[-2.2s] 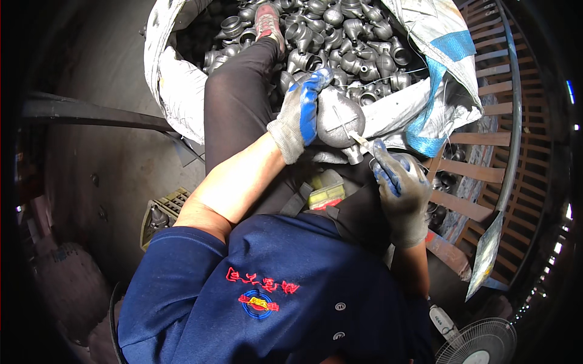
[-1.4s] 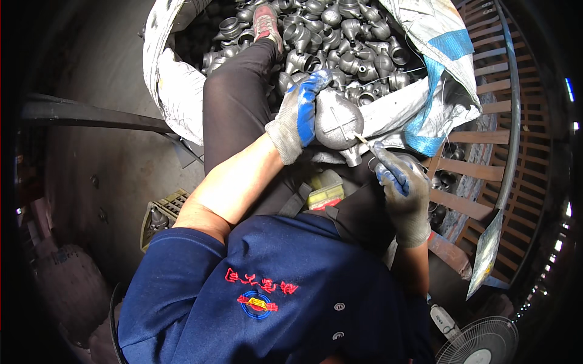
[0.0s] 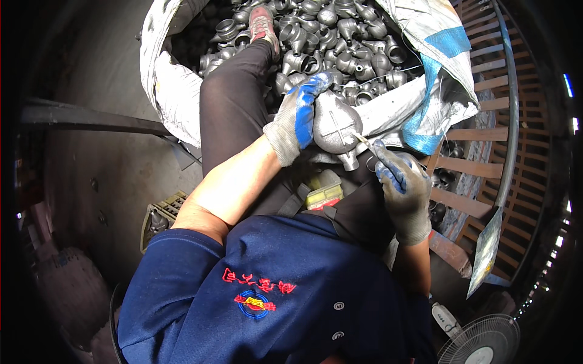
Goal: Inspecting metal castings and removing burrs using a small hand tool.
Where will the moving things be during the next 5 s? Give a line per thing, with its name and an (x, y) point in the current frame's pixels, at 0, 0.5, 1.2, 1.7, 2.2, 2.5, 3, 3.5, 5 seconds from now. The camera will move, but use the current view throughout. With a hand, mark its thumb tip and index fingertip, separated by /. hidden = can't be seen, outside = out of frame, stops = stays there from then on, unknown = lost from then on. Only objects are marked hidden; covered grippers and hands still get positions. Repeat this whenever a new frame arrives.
grey bulb-shaped metal casting: (337, 126) (336, 127) (337, 126) (338, 129) (339, 135) (347, 152) (373, 144) (380, 121) (364, 130)
small metal deburring tool: (369, 146) (367, 147) (362, 155) (399, 151) (385, 135) (383, 126) (392, 133) (401, 139) (400, 154)
left hand: (325, 79)/(334, 79) (325, 79)/(337, 80) (327, 78)/(337, 82) (327, 81)/(339, 81) (331, 85)/(346, 89) (363, 108)/(375, 122) (333, 74)/(351, 77) (370, 132)/(369, 101) (343, 115)/(364, 79)
right hand: (386, 170)/(383, 151) (386, 172)/(382, 155) (382, 178)/(377, 160) (387, 168)/(377, 156) (369, 145)/(369, 123) (381, 133)/(374, 126) (394, 138)/(372, 130) (396, 136)/(374, 130) (381, 168)/(372, 156)

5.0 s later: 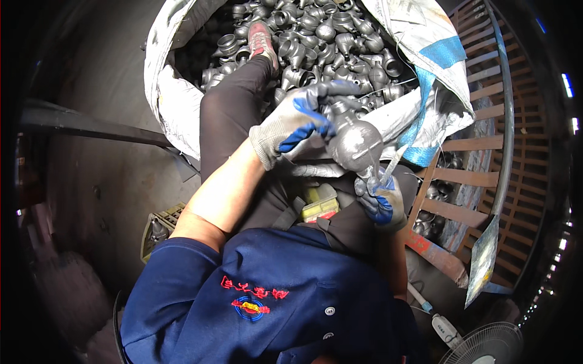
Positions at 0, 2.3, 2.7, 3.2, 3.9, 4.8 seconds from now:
grey bulb-shaped metal casting: (355, 144) (352, 136) (348, 146) (334, 136) stops
small metal deburring tool: (393, 166) (377, 169) (384, 166) (385, 153) (350, 151) (352, 150)
left hand: (333, 130)/(354, 93) (349, 127)/(347, 91) (351, 114)/(361, 103) (347, 123)/(338, 100) (341, 114)/(338, 108) (333, 112)/(333, 108)
right hand: (374, 181)/(365, 168) (355, 176)/(353, 164) (367, 183)/(357, 167) (378, 171)/(383, 142) (364, 175)/(362, 154) (368, 174)/(365, 154)

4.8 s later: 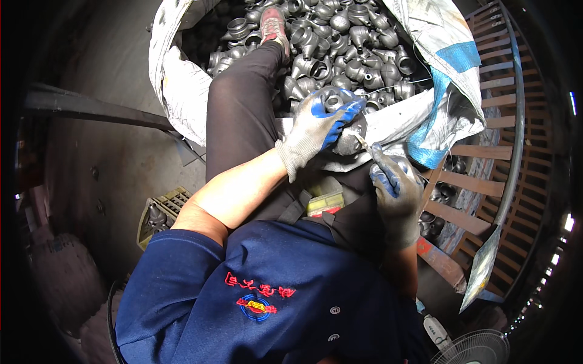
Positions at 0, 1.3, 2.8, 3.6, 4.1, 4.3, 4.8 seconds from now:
grey bulb-shaped metal casting: (346, 130) (353, 131) (367, 131) (359, 136) (360, 139) (362, 137) (536, 187)
small metal deburring tool: (367, 147) (341, 154) (404, 165) (404, 162) (411, 164) (407, 164) (398, 164)
left hand: (350, 107)/(350, 103) (361, 111)/(363, 110) (367, 126)/(353, 79) (352, 102)/(360, 96) (335, 119)/(346, 102) (339, 111)/(348, 95) (543, 177)/(536, 165)
right hand: (381, 173)/(380, 154) (349, 170)/(351, 145) (383, 167)/(380, 161) (393, 160)/(382, 156) (396, 163)/(387, 153) (406, 163)/(390, 162) (360, 162)/(354, 157)

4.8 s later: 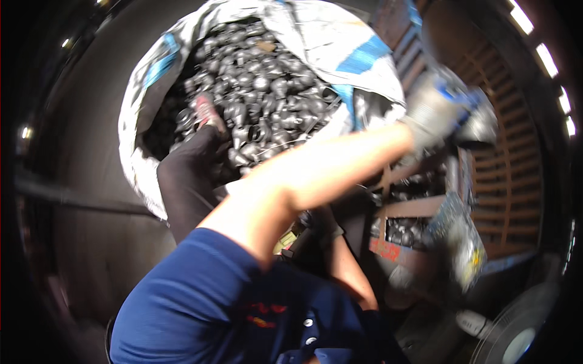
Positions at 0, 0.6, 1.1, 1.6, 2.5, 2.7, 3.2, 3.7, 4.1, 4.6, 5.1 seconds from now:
small metal deburring tool: (328, 187) (328, 190) (318, 192) (316, 188) (350, 155) (339, 154) (278, 177) (278, 166) (275, 169) (274, 170) (298, 163)
grey bulb-shaped metal casting: hidden hidden hidden (259, 115) (285, 154) (280, 149) (250, 157) (249, 154) (249, 156) (252, 160) (249, 161)
left hand: (474, 106)/(462, 102) (353, 108)/(353, 102) (244, 111)/(227, 110) (253, 108)/(257, 108) (231, 126)/(249, 124) (249, 137)/(266, 131) (229, 136)/(256, 130) (226, 132)/(252, 123) (233, 136)/(257, 128) (249, 147)/(261, 136) (239, 145)/(256, 136)
right hand: (303, 199)/(297, 196) (314, 198)/(306, 190) (309, 201)/(300, 198) (305, 198)/(296, 196) (317, 151)/(322, 143) (312, 155)/(317, 149) (253, 190)/(259, 166) (286, 196)/(282, 169) (287, 189)/(282, 165) (297, 188)/(285, 169) (287, 179)/(287, 150)

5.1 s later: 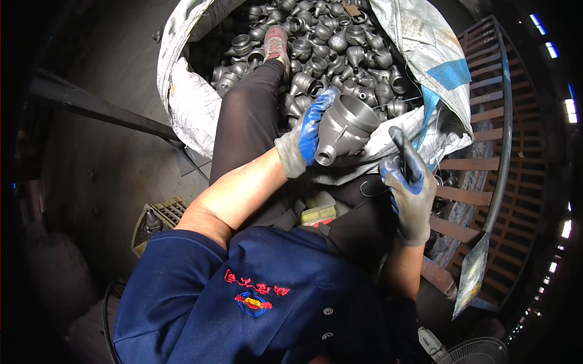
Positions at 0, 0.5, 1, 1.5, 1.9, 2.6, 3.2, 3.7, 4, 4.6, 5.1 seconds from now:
small metal deburring tool: (402, 155) (397, 155) (378, 137) (372, 133) (374, 133) (390, 125) (388, 135) (391, 136) (417, 158) (396, 159) (403, 166)
grey bulb-shaped metal casting: (346, 126) (347, 119) (341, 121) (342, 121) (344, 122) (346, 137) (350, 136) (347, 135) (348, 126) (348, 125) (363, 127)
left hand: (345, 106)/(364, 104) (328, 84)/(362, 96) (322, 97)/(361, 112) (324, 97)/(361, 111) (331, 100)/(363, 111) (360, 141)/(375, 125) (359, 154)/(372, 129) (345, 122)/(364, 115) (333, 90)/(362, 103) (335, 106)/(341, 97) (340, 98)/(348, 99)
right hand: (385, 165)/(395, 136) (392, 169)/(398, 138) (381, 168)/(387, 143) (378, 167)/(381, 147) (383, 167)/(385, 146) (366, 140)/(377, 124) (359, 147)/(366, 137) (362, 148)/(368, 131) (387, 154)/(398, 138) (368, 166)/(375, 149) (389, 164)/(384, 161)

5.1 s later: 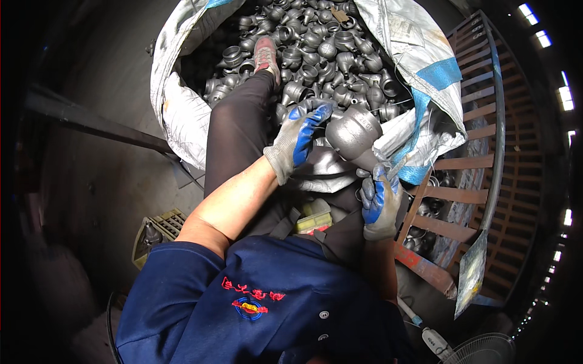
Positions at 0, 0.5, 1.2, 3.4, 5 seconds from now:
small metal deburring tool: (395, 170) (393, 172) hidden (351, 178) (406, 147)
grey bulb-shaped metal casting: (353, 134) (353, 144) (529, 179) hidden hidden
grey bulb-shaped metal casting: hidden hidden hidden (313, 96) (359, 117)
left hand: (329, 106)/(336, 106) (336, 119)/(342, 120) (532, 163)/(532, 159) (312, 84)/(307, 81) (336, 92)/(346, 94)
right hand: (381, 168)/(376, 166) (395, 164)/(378, 170) (348, 180)/(340, 175) (344, 184)/(334, 178) (387, 150)/(392, 142)

